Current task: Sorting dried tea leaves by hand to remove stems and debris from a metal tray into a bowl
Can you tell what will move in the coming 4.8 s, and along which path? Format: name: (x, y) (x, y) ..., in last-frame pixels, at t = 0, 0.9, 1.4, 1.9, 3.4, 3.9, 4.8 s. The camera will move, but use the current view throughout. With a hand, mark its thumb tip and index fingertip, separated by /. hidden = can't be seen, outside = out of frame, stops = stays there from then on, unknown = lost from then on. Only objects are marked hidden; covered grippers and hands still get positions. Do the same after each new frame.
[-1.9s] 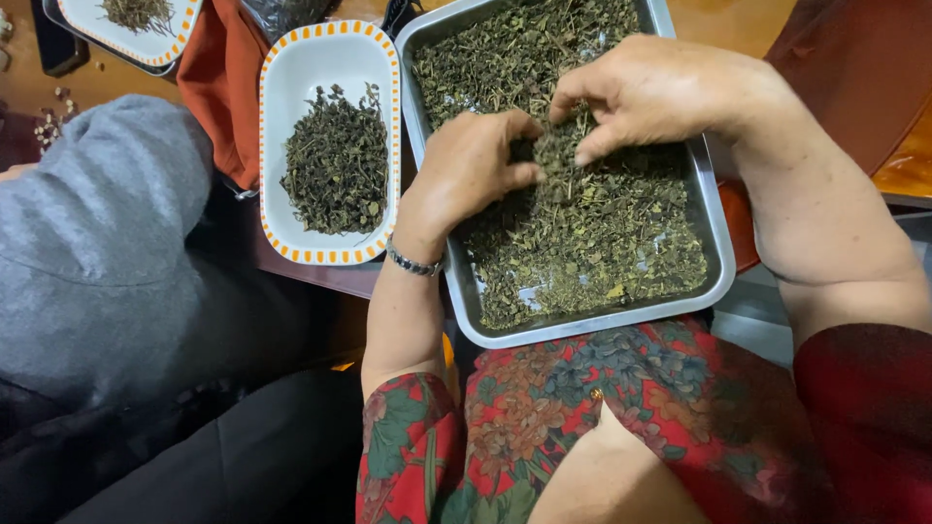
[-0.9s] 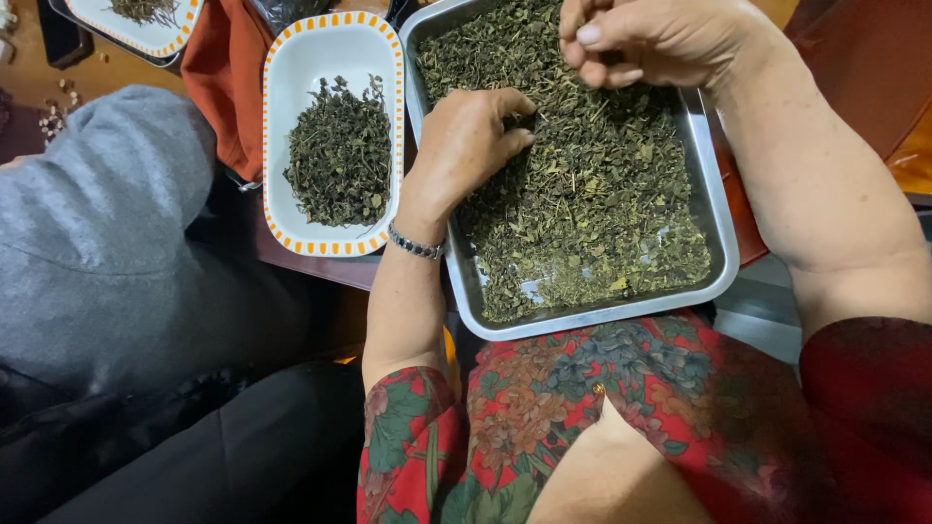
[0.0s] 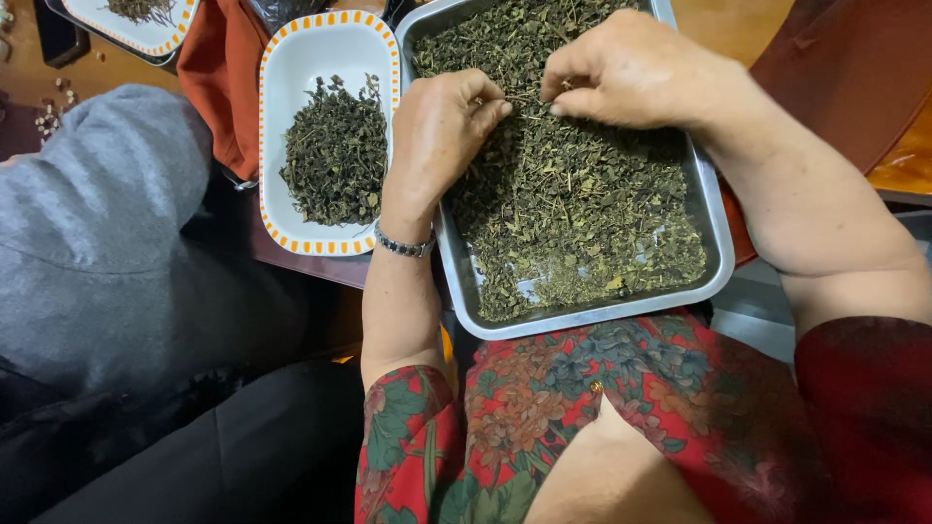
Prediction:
left hand: (511, 106)/(502, 112) (477, 66)/(482, 55) (493, 127)/(476, 118) (467, 91)/(455, 98) (499, 151)/(497, 135) (494, 152)/(490, 135) (500, 146)/(509, 122)
right hand: (554, 112)/(546, 101) (547, 120)/(549, 114) (549, 56)/(557, 59) (596, 15)/(601, 32) (526, 144)/(522, 126) (534, 79)/(531, 92) (567, 41)/(557, 40)

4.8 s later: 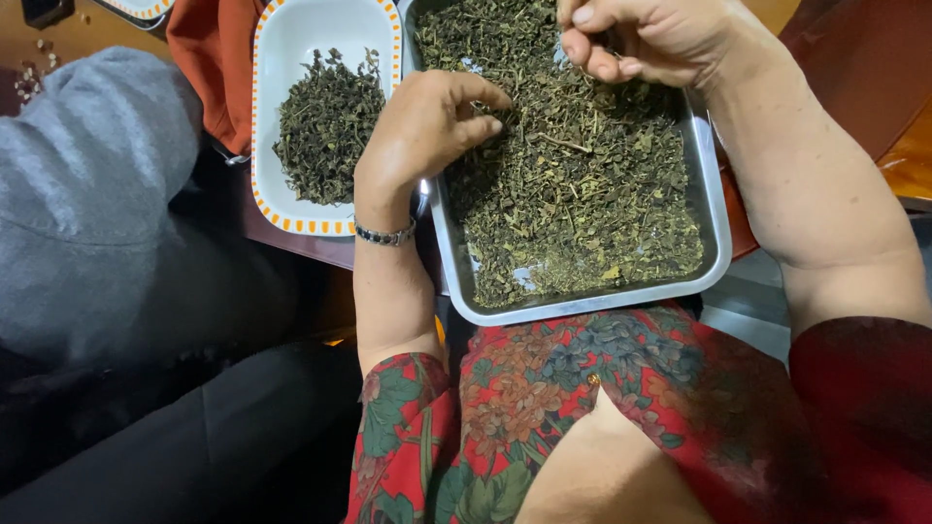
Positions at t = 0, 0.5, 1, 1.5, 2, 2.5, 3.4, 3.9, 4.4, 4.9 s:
left hand: (503, 132)/(513, 108) (526, 119)/(550, 97) (477, 107)/(470, 105) (475, 116)/(473, 106) (466, 129)/(468, 123) (505, 142)/(507, 133) (455, 50)/(459, 59) (474, 48)/(476, 59) (507, 76)/(522, 71) (572, 164)/(585, 124)
right hand: (576, 25)/(566, 24) (573, 20)/(560, 30) (561, 100)/(566, 98) (579, 79)/(563, 75) (529, 132)/(516, 124) (537, 125)/(538, 125) (523, 129)/(521, 128) (554, 61)/(562, 70) (588, 23)/(582, 43) (611, 8)/(591, 16)

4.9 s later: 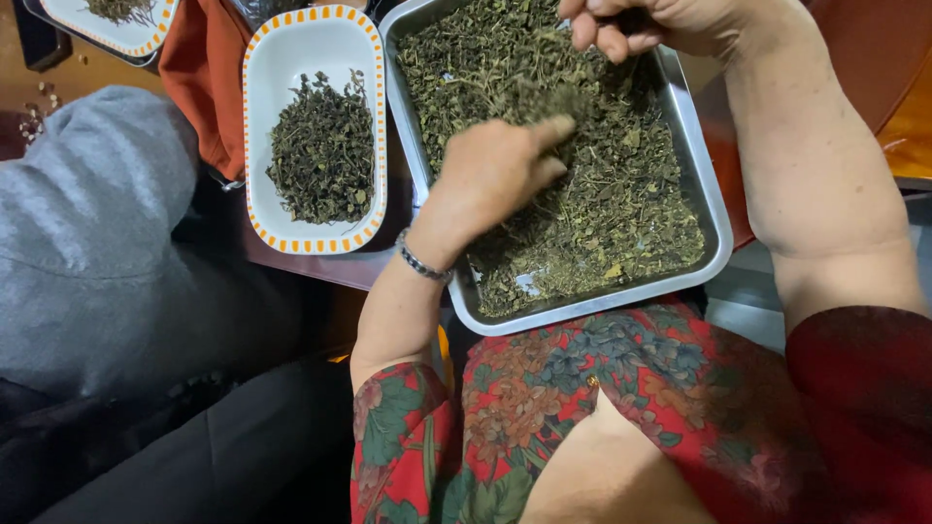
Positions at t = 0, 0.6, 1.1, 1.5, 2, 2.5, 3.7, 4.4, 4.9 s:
left hand: (559, 164)/(570, 123) (481, 110)/(478, 65) (449, 95)/(442, 62) (500, 113)/(500, 94) (479, 106)/(476, 108) (489, 112)/(489, 100) (493, 118)/(491, 88) (464, 137)/(451, 136) (465, 137)/(460, 130)
right hand: (587, 7)/(568, 16) (566, 94)/(559, 94) (553, 103)/(557, 101) (548, 65)/(540, 58) (530, 114)/(527, 94) (541, 56)/(554, 63) (536, 38)/(542, 49) (553, 98)/(543, 92) (548, 115)/(534, 111)

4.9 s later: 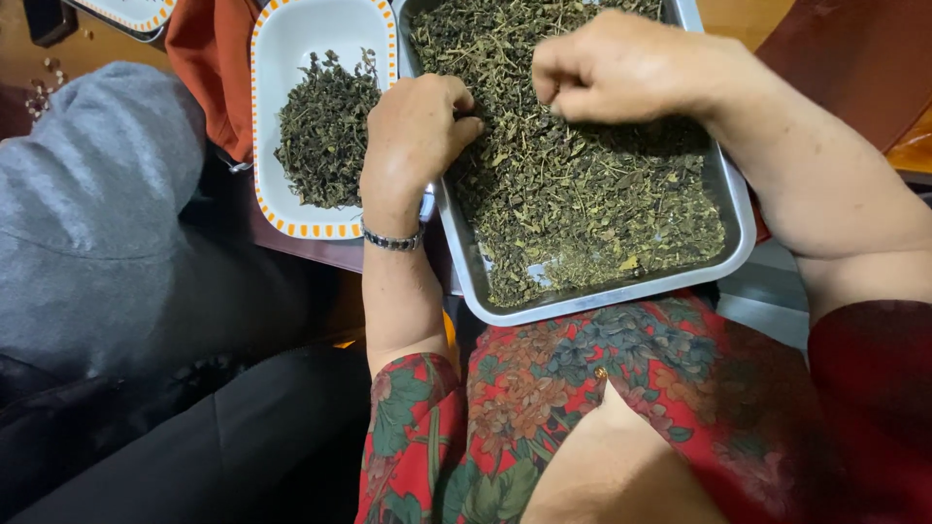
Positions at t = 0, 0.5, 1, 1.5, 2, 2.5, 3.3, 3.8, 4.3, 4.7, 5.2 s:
left hand: (476, 127)/(471, 120) (504, 115)/(493, 124) (503, 56)/(508, 71) (494, 77)/(492, 92) (512, 123)/(508, 116) (503, 126)/(498, 126) (215, 22)/(255, 10) (241, 32)/(265, 49) (447, 33)/(441, 70) (504, 27)/(488, 62) (476, 93)/(463, 108)
right hand: (563, 105)/(548, 101) (556, 78)/(559, 80) (562, 38)/(553, 35) (539, 99)/(530, 84) (536, 83)/(537, 80) (527, 50)/(573, 62) (270, 52)/(265, 53) (232, 47)/(221, 15) unknown

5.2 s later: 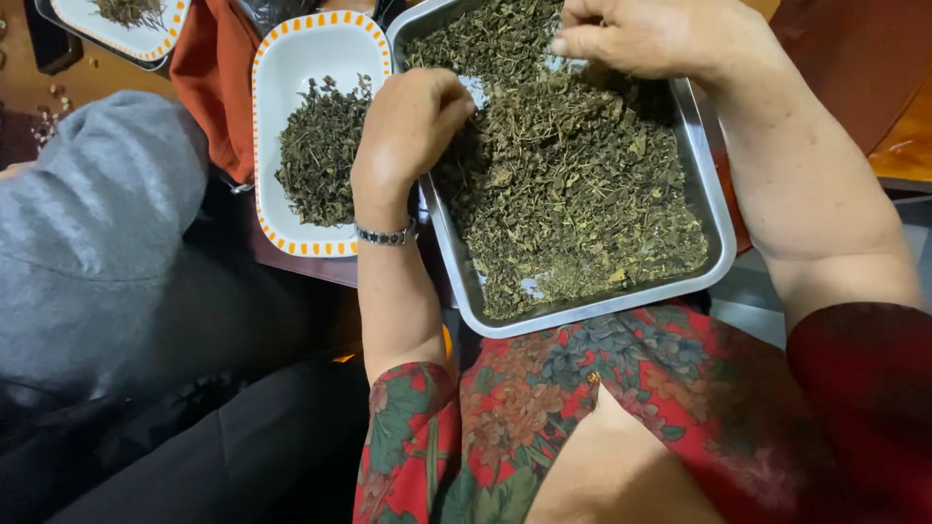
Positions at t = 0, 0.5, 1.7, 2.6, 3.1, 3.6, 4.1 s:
left hand: (468, 105)/(455, 119) (481, 100)/(478, 100) (500, 112)/(497, 106) (542, 139)/(536, 138) (539, 130)/(527, 135) (446, 67)/(449, 52) (476, 81)/(506, 54)
right hand: (554, 49)/(585, 59) (541, 146)/(545, 139) (535, 117)/(536, 107) outside/(558, 19) (530, 15)/(513, 18) (570, 16)/(555, 24) (527, 79)/(530, 86)

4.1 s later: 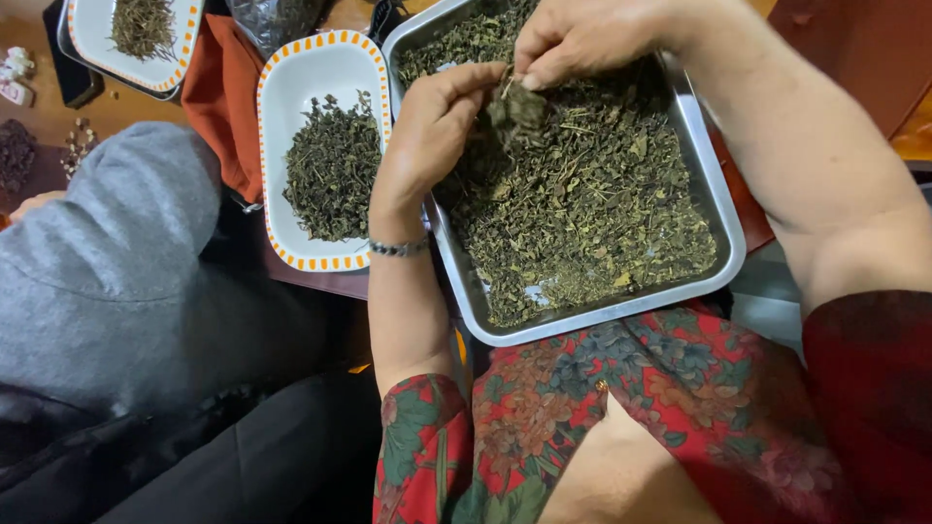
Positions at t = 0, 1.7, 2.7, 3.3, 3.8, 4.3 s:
left hand: (476, 94)/(505, 65) (532, 166)/(530, 160) (469, 94)/(471, 91) (470, 107)/(474, 91) (497, 107)/(500, 101) (506, 142)/(494, 133)
right hand: (528, 87)/(532, 94) outside/(583, 26) (521, 104)/(527, 90) (533, 99)/(527, 87) (537, 26)/(558, 54) (551, 46)/(537, 46)

